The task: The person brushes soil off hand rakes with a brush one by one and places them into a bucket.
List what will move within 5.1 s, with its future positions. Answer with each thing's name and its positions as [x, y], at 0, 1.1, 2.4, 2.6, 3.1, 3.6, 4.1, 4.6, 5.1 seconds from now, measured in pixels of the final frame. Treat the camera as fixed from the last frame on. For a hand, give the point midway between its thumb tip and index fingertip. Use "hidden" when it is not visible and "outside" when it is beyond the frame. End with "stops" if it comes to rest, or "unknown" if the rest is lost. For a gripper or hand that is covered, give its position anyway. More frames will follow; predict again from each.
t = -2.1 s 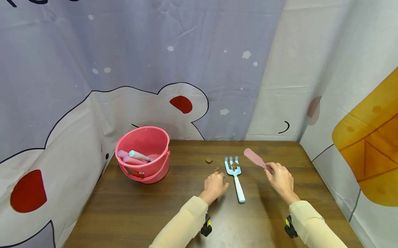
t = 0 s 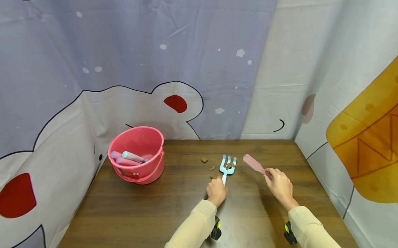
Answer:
light blue hand rake with white handle: [225, 177] [215, 174] [198, 175] [197, 175] [195, 175] [190, 173] [193, 176] [194, 175] [188, 171]
pink cleaning brush: [259, 167] [248, 166] [217, 171] [217, 171] [219, 169] [224, 169] [218, 168] [216, 170] [224, 170]
left hand: [222, 185] [209, 182] [192, 181] [191, 180] [188, 181] [183, 179] [186, 181] [188, 181] [182, 178]
right hand: [264, 173] [253, 171] [223, 175] [222, 174] [225, 172] [230, 173] [224, 172] [222, 173] [230, 172]

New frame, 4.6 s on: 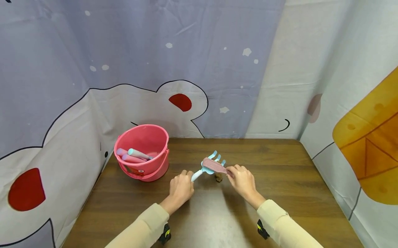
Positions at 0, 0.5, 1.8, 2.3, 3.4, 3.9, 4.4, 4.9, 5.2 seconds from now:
pink cleaning brush: [220, 169] [228, 168] [216, 170] [224, 166] [232, 168] [238, 165] [238, 162] [236, 160] [233, 160]
left hand: [192, 179] [186, 176] [195, 178] [195, 179] [189, 177] [190, 175] [195, 176] [201, 179] [203, 179]
right hand: [227, 172] [234, 171] [222, 174] [230, 171] [238, 172] [243, 170] [242, 168] [240, 166] [238, 165]

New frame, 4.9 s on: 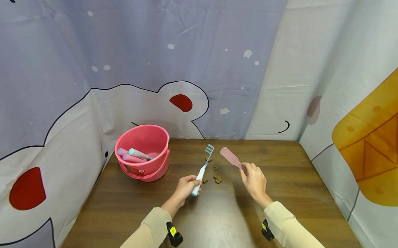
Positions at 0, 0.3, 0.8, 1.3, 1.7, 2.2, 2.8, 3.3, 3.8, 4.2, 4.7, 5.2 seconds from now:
pink cleaning brush: [236, 161] [233, 160] [226, 162] [221, 167] [222, 167] [223, 165] [230, 160] [236, 158] [230, 159] [222, 165] [221, 168] [226, 164]
right hand: [240, 166] [238, 166] [231, 167] [226, 170] [227, 170] [228, 168] [234, 165] [240, 164] [234, 164] [227, 169] [226, 172] [229, 169]

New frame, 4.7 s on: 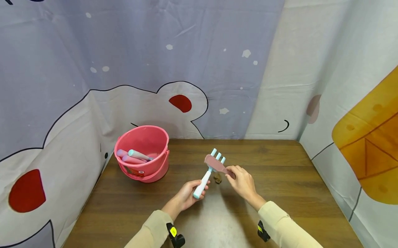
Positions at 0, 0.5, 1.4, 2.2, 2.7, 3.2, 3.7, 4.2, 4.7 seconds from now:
light blue hand rake with white handle: [208, 173] [208, 174] [208, 176] [203, 170] [201, 165] [192, 155] [172, 142] [153, 142] [137, 141]
pink cleaning brush: [221, 168] [225, 164] [234, 159] [239, 163] stops
left hand: [206, 181] [205, 182] [204, 184] [197, 179] [195, 173] [184, 160] [165, 147] [145, 146] [129, 145]
right hand: [226, 172] [229, 169] [237, 165] [244, 169] stops

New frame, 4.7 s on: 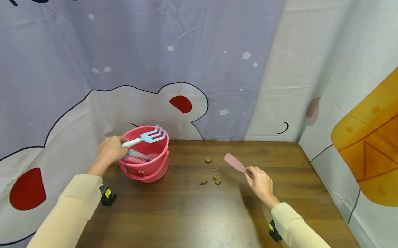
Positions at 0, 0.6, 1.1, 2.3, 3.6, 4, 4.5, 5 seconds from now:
light blue hand rake with white handle: [137, 141] [136, 146] [139, 148] [144, 158] hidden [142, 156] stops
pink cleaning brush: [240, 166] [240, 167] [242, 167] [242, 167] [245, 165] [248, 165] [255, 168] [257, 174]
left hand: [129, 144] [128, 148] [131, 151] [136, 148] [159, 152] [169, 156] [175, 159] [179, 158]
right hand: [245, 171] [245, 172] [247, 173] [247, 173] [249, 171] [252, 172] [256, 173] [258, 177]

